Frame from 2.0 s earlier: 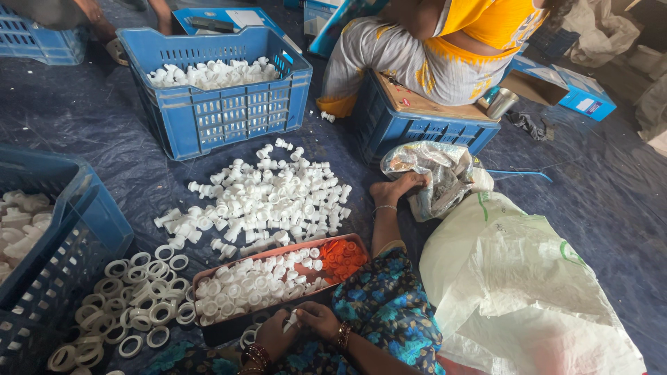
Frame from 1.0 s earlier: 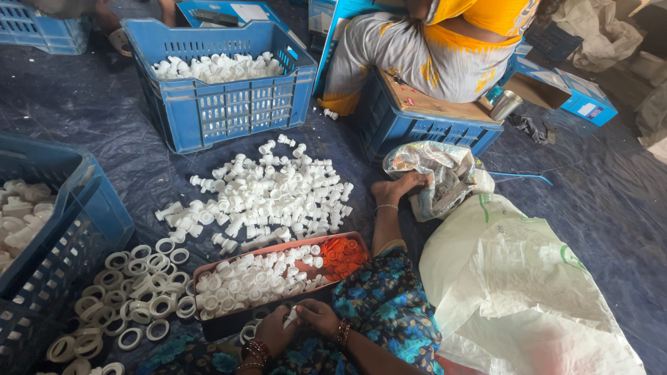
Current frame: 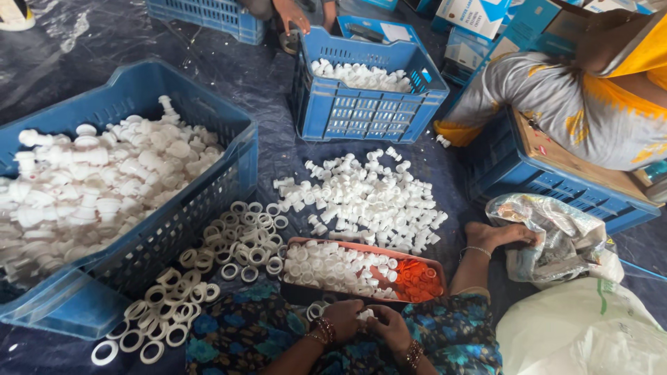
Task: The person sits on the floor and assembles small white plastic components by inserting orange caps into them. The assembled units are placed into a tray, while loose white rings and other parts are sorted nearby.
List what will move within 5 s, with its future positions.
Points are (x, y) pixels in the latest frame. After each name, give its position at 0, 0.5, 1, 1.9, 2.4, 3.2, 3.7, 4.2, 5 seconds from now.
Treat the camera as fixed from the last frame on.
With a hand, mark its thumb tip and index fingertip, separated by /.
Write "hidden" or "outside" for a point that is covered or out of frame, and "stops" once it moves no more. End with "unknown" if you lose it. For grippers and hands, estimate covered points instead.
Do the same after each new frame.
white plastic tap fitting: (366, 315) (539, 233) hidden hidden hidden hidden hidden hidden hidden
white plastic tap fitting: hidden hidden hidden (365, 266) (360, 298) (359, 294) (362, 295) (363, 298) (367, 297)
left hand: (365, 322)/(358, 312) (363, 287)/(355, 280) (359, 291)/(353, 286) (363, 288)/(349, 268) (359, 302)/(360, 294) (365, 298)/(363, 287) (364, 308)/(359, 295) (368, 304)/(366, 292) (372, 304)/(372, 286)
right hand: (368, 318)/(365, 307) (524, 255)/(547, 249) (306, 313)/(298, 283) (371, 270)/(374, 259) (423, 287)/(432, 272) (423, 283)/(423, 273) (426, 300)/(429, 286) (428, 294)/(428, 285) (383, 299)/(384, 293)

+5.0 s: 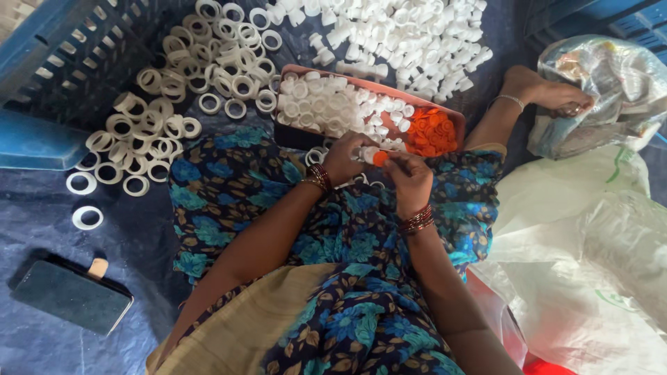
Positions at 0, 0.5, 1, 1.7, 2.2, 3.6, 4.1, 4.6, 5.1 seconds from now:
left hand: (372, 163)/(375, 144) (379, 169)/(378, 148) (379, 163)/(378, 139) (377, 160)/(374, 139) (378, 158)/(376, 137) (369, 151)/(366, 135) (376, 167)/(375, 151) (377, 169)/(378, 154) (376, 172)/(377, 158)
right hand: (386, 161)/(389, 154) (385, 160)/(384, 153) (406, 136)/(409, 131) (389, 121)/(390, 116) (391, 147)/(389, 136) (362, 176)/(362, 169) (386, 171)/(386, 146) (388, 173)/(380, 146) (395, 167)/(397, 137)

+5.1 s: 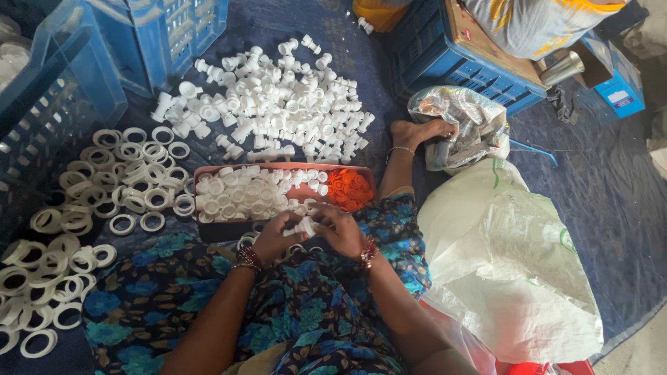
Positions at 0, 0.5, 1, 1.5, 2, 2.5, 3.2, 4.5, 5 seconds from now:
left hand: (305, 238)/(303, 224) (306, 238)/(304, 225) (306, 235)/(305, 228) (305, 235)/(303, 229) (304, 233)/(302, 230) (302, 230)/(303, 227) (302, 235)/(299, 227) (268, 191)/(255, 187) (279, 198)/(290, 199)
right hand: (318, 229)/(312, 202) (316, 235)/(311, 203) (313, 238)/(309, 204) (309, 234)/(309, 206) (311, 234)/(307, 214) (313, 234)/(306, 217) (306, 239)/(302, 219) (223, 143)/(228, 135) (317, 192)/(313, 172)

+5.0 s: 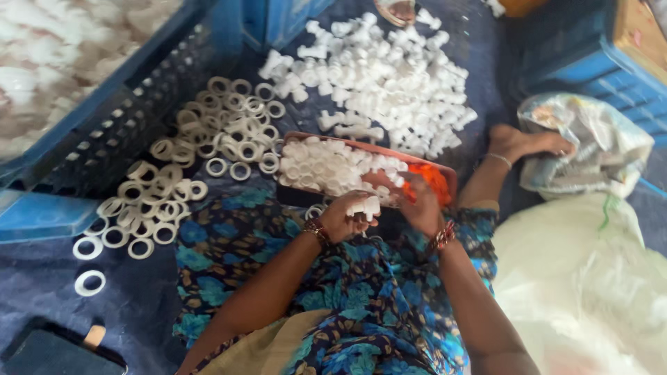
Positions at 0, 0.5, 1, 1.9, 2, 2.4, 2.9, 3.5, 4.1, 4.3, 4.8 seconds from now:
white plastic tap fitting: (364, 207) (371, 224) (375, 217) (376, 221) (375, 221) (376, 221) (374, 211) (365, 203) (380, 217) stops
orange cap insert: hidden hidden hidden (386, 224) (386, 224) (385, 222) (380, 209) (372, 199) hidden hidden hidden
left hand: (362, 195)/(373, 198) (372, 227)/(373, 216) (377, 228)/(378, 207) (383, 230)/(388, 214) (383, 231)/(389, 214) (381, 230)/(387, 212) (378, 222)/(377, 199) (371, 212)/(369, 193) (380, 225)/(383, 207) (381, 224)/(384, 205) (384, 224)/(392, 210)
right hand: (401, 199)/(402, 178) (424, 199)/(436, 191) (437, 200)/(447, 194) (395, 224)/(393, 217) (395, 223)/(393, 217) (392, 223)/(393, 215) (410, 208)/(411, 205) (392, 200)/(393, 196) (396, 212)/(391, 209) (397, 214)/(389, 208) (399, 220)/(398, 210)

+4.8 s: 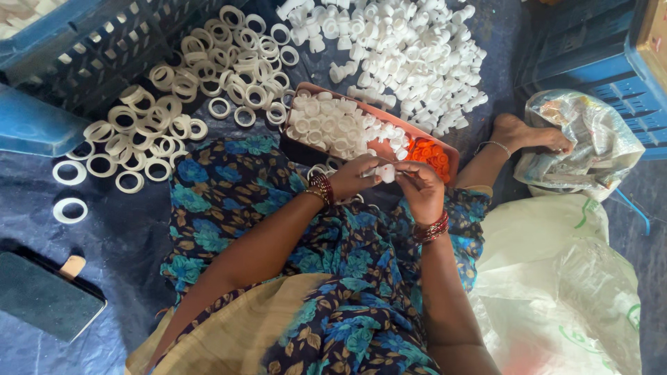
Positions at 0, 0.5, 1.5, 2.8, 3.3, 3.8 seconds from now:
white plastic tap fitting: (380, 173) (366, 154) (385, 176) (393, 175) stops
left hand: (380, 180)/(390, 167) (372, 164)/(368, 148) (378, 173)/(379, 168) (382, 172)/(385, 172) stops
right hand: (397, 176)/(398, 165) (365, 186)/(366, 173) (391, 188)/(393, 164) (394, 184)/(404, 155) stops

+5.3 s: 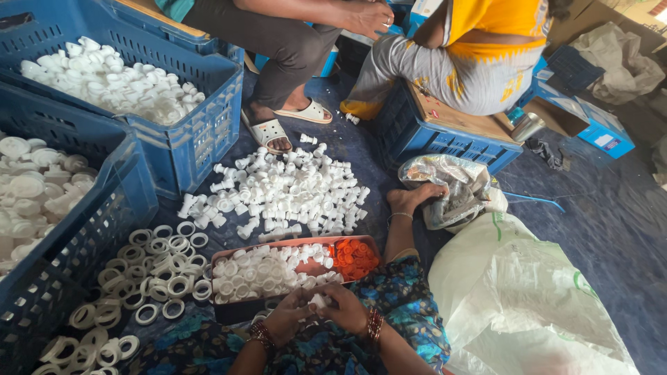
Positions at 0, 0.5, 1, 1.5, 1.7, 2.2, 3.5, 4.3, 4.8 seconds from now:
white plastic tap fitting: (318, 302) (312, 305) (318, 312) (327, 283) hidden hidden hidden hidden hidden
left hand: (314, 305)/(316, 295) (309, 301)/(312, 296) (321, 318)/(311, 307) (304, 288)/(294, 270) (283, 284)/(273, 275) (301, 303)/(293, 307) (314, 369)/(297, 357) (304, 362)/(294, 357) (290, 371)/(282, 360)
right hand: (320, 313)/(314, 292) (320, 312)/(312, 290) (319, 301)/(321, 312) (318, 284)/(332, 276) (300, 254)/(311, 214) (346, 301)/(348, 273) (453, 304)/(467, 299) (350, 356)/(340, 343) (329, 340)/(333, 326)

